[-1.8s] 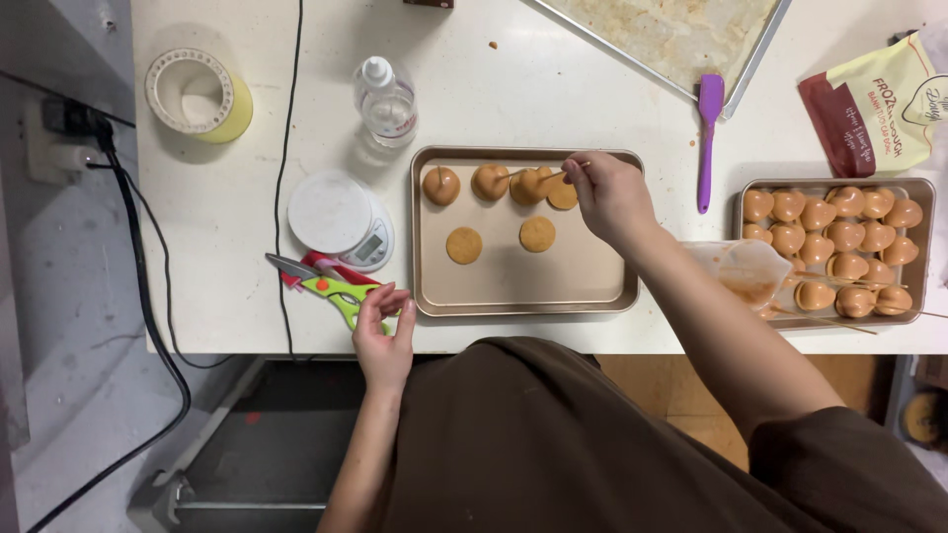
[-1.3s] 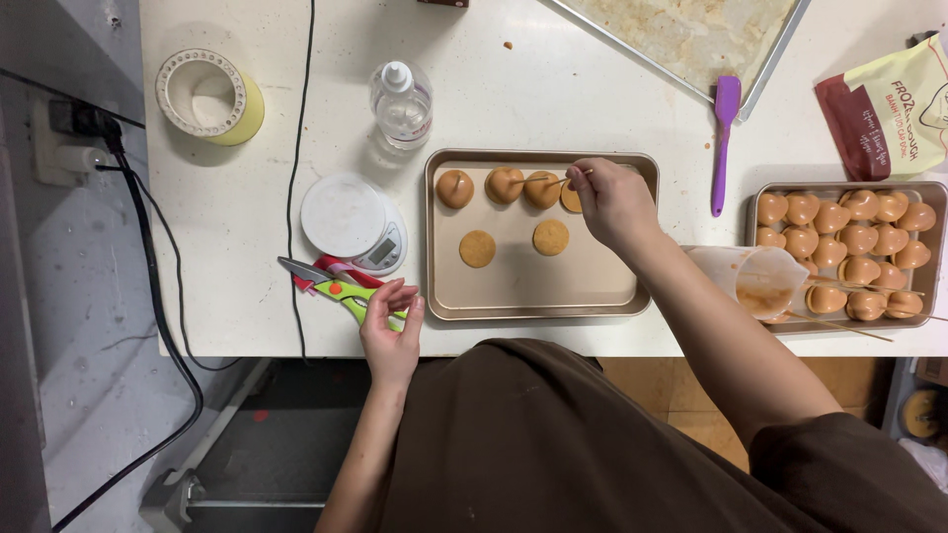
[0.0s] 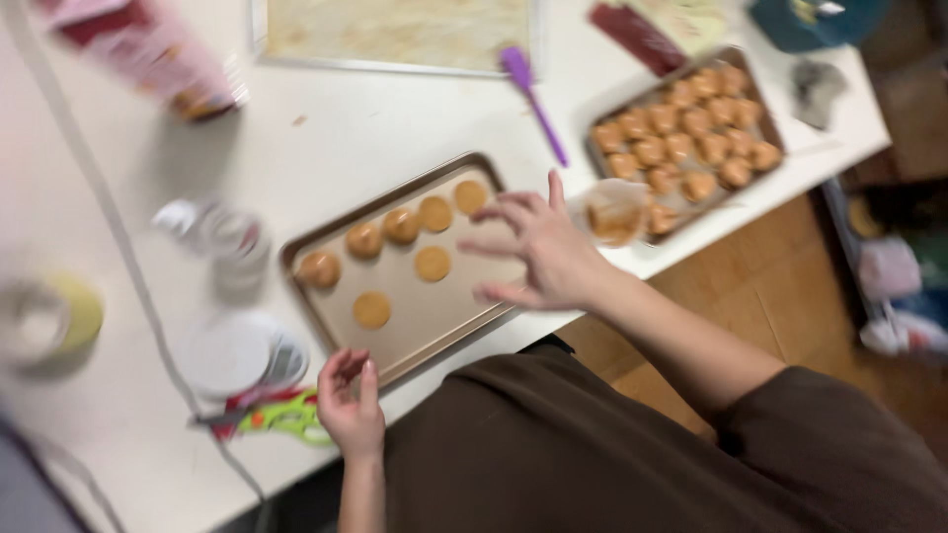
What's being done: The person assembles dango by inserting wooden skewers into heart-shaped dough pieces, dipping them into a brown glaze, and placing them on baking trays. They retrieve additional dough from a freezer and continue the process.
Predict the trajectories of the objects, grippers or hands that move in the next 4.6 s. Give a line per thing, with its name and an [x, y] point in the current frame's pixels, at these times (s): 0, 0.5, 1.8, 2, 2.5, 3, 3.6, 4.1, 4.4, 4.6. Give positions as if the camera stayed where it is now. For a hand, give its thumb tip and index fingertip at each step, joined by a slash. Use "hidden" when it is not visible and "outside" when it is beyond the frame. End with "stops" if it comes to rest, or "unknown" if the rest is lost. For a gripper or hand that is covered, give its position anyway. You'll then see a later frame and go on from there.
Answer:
wooden skewer: [814, 135] [814, 135] [936, 83] [940, 84] [926, 81] [946, 68] outside [921, 124] [737, 165] [671, 164]
glazed dough heart: [766, 155] [766, 155] [871, 99] [888, 95] [905, 88] [947, 62] [870, 88] outside stops
left hand: [368, 367]/[350, 354] [661, 312]/[661, 284] [775, 152]/[783, 151] [782, 151]/[789, 156] [774, 153]/[780, 160] [767, 153]/[769, 157] [755, 154]/[759, 161] [807, 143]/[775, 139] [741, 239]/[721, 231] [669, 358]/[646, 361]
right hand: [482, 297]/[465, 249] [867, 156]/[897, 126] outside outside outside outside outside outside [787, 150]/[780, 161] [716, 152]/[706, 159]

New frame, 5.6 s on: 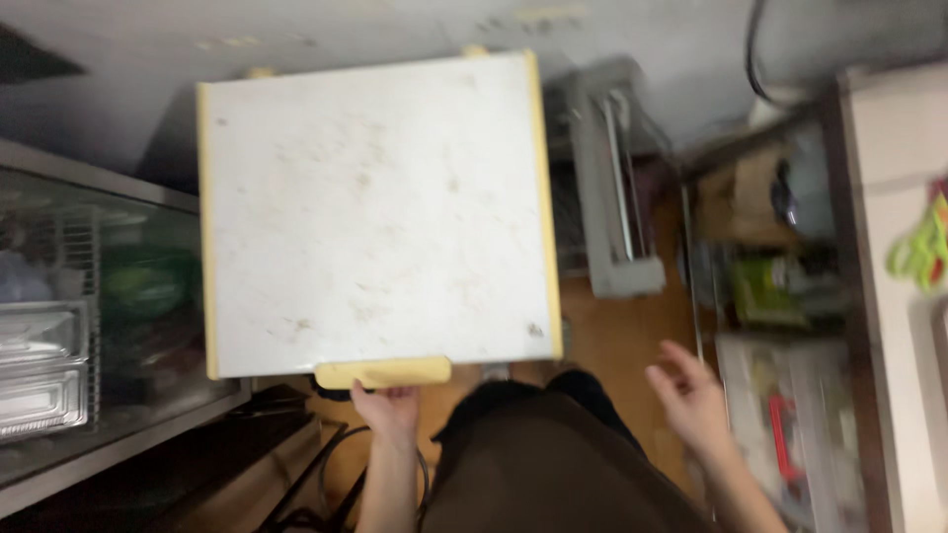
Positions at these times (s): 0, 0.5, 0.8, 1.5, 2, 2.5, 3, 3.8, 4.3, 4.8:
white chest freezer lid: [378, 215] [294, 136] outside stops
white silicone heart mold: hidden hidden [377, 95] [452, 122] [387, 124] [385, 125] [419, 130] [410, 166] [403, 140] [370, 124]
heart-shaped dough piece: hidden hidden hidden hidden hidden hidden hidden [492, 252] [480, 188] [468, 169]
left hand: [355, 382]/[385, 363] [236, 299]/[283, 276] [273, 106]/[280, 95] [465, 112]/[469, 113] [351, 176]/[364, 162] [386, 95]/[381, 84] [412, 111]/[413, 106] [396, 141]/[406, 122] [401, 120]/[400, 102] [363, 88]/[371, 84]
right hand: [651, 371]/[664, 344] [544, 239]/[537, 270] [710, 37]/[667, 23] [513, 135]/[511, 152] [433, 92]/[415, 92] [437, 119]/[425, 126] [424, 167]/[433, 132] [475, 234]/[455, 208] [465, 202]/[469, 177] [458, 180]/[452, 169]

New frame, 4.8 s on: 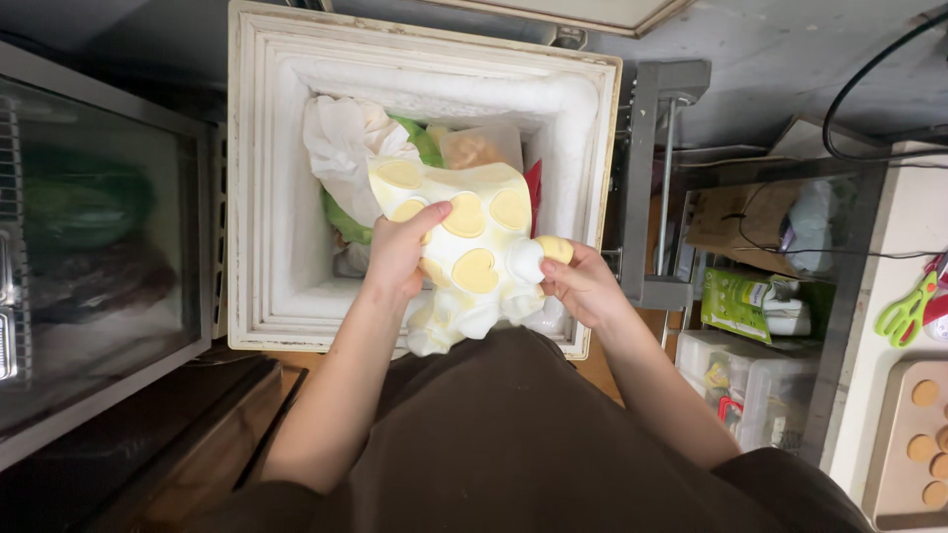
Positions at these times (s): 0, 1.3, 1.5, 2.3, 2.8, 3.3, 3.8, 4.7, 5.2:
white chest freezer lid: [578, 12] outside [303, 35] [354, 220] stops
white silicone heart mold: [462, 249] [432, 184] [432, 184] hidden hidden hidden hidden hidden hidden
heart-shaped dough piece: [554, 249] [597, 280] [611, 273] [814, 487] outside outside outside outside outside
left hand: [445, 211]/[448, 199] [155, 88]/[80, 41] unknown
right hand: [548, 264]/[535, 251] [591, 292]/[584, 282] [608, 290]/[603, 272] [823, 508]/[824, 460] outside outside outside outside outside

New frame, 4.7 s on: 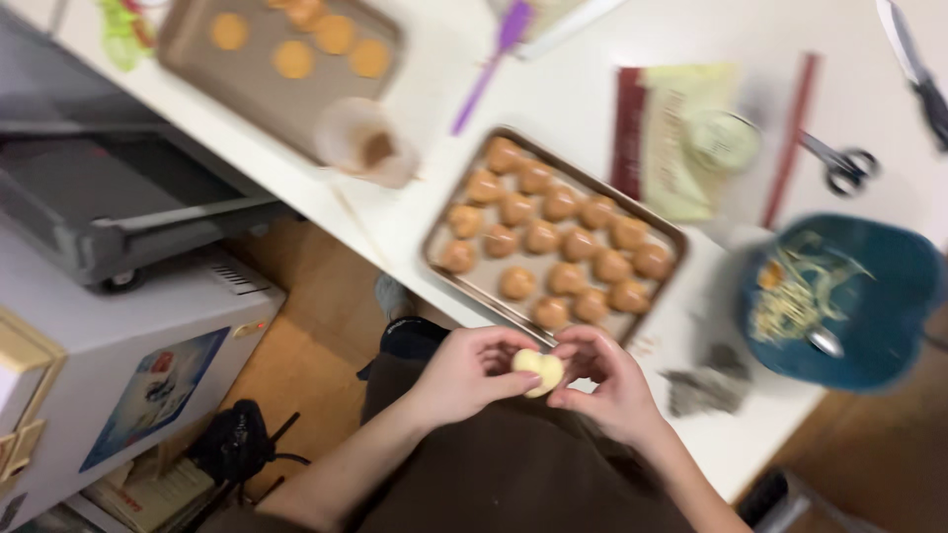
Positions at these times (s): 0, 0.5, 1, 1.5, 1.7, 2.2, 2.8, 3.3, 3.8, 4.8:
wooden skewer: [357, 224] [293, 152] [294, 183] [221, 41] [228, 31] [257, 29] [265, 57] [183, 25] [326, 105] [313, 52]
heart-shaped dough piece: [538, 372] [216, 60] [264, 71] [277, 46] [277, 46] [277, 46] [277, 46] [228, 45] [338, 109] [332, 82]
left hand: [528, 377]/[533, 346] [238, 82]/[231, 66] [284, 91]/[279, 78] [287, 114]/[293, 131] [297, 99]/[297, 113] [304, 103]/[311, 116] [317, 130]/[317, 133] [263, 108]/[263, 121] [172, 91]/[212, 120] outside/[188, 27]
right hand: [556, 389]/[563, 344] [326, 199]/[341, 184] [317, 226]/[325, 229] [204, 101]/[238, 95] [213, 79]/[242, 88] [229, 55]/[254, 94] [248, 73]/[269, 110] [190, 59]/[223, 81] [361, 149]/[365, 149] [359, 114]/[361, 114]

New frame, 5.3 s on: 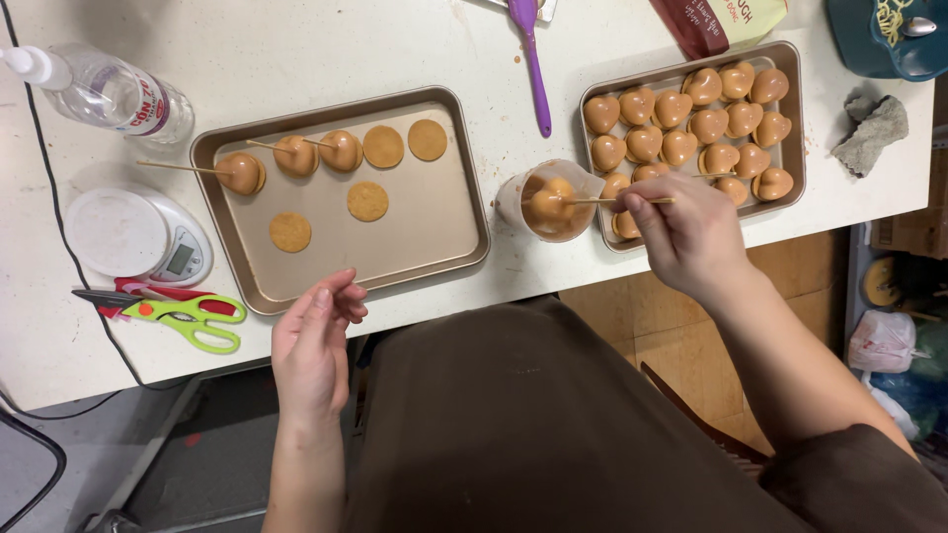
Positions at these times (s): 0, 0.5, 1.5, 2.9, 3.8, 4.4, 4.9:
wooden skewer: [616, 200] [574, 204] [604, 210] [631, 221] [615, 208] [638, 243] [729, 241]
heart-shaped dough piece: [552, 203] [536, 205] [543, 212] [566, 225] [573, 227] [591, 253] [605, 230]
left hand: [320, 293]/[348, 275] [323, 298]/[332, 270] [329, 293]/[339, 269] [334, 292]/[343, 270] [333, 286]/[345, 264] [337, 280]/[349, 258] [342, 276]/[352, 254]
right hand: [632, 195]/[630, 202] [577, 212]/[579, 208] [614, 207]/[611, 213] [648, 213]/[649, 223] [617, 199]/[632, 200] [640, 241]/[647, 240] [745, 224]/[735, 246]

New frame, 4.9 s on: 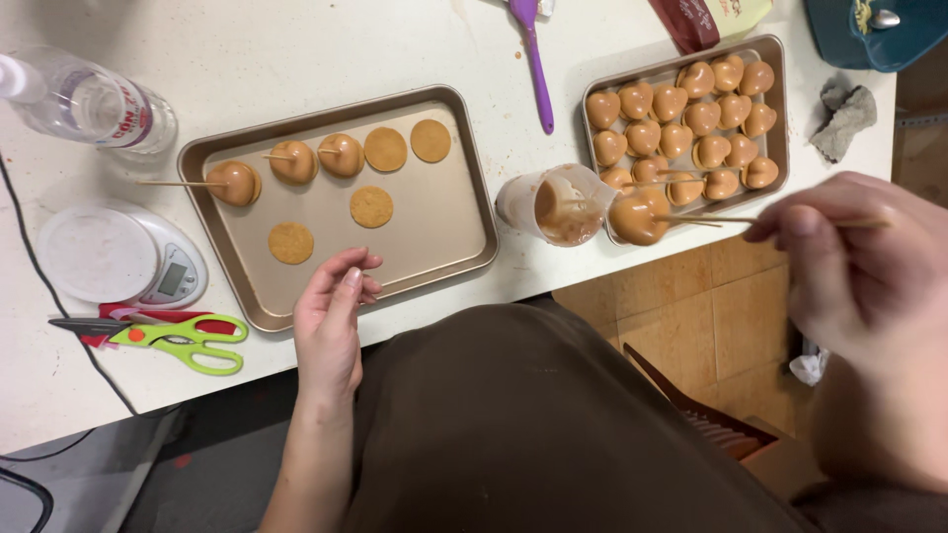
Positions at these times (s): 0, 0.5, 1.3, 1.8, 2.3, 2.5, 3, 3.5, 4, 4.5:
wooden skewer: [763, 221] [563, 224] [571, 206] [630, 198] [610, 174] [606, 165] [662, 203] [686, 196] [685, 186] [688, 185]
heart-shaped dough piece: [640, 215] [551, 236] [538, 206] [558, 200] [562, 196] [558, 199] [566, 200] [572, 193] stops
left hand: [354, 276]/[361, 252] [339, 283]/[342, 255] [337, 283]/[342, 259] [341, 283]/[348, 258] [343, 284]/[350, 260] [345, 285]/[353, 261] [355, 284]/[359, 261] [361, 281]/[364, 258] [546, 243]/[541, 188] [543, 241]/[531, 184]
right hand: [780, 203]/[768, 225] [564, 228]/[556, 220] [582, 216]/[580, 210] [653, 192]/[651, 200] [631, 154]/[632, 165] [627, 132]/[628, 153] [692, 191]/[679, 197] [738, 197]/[714, 189] [739, 181]/[714, 184] [741, 179]/[714, 184]

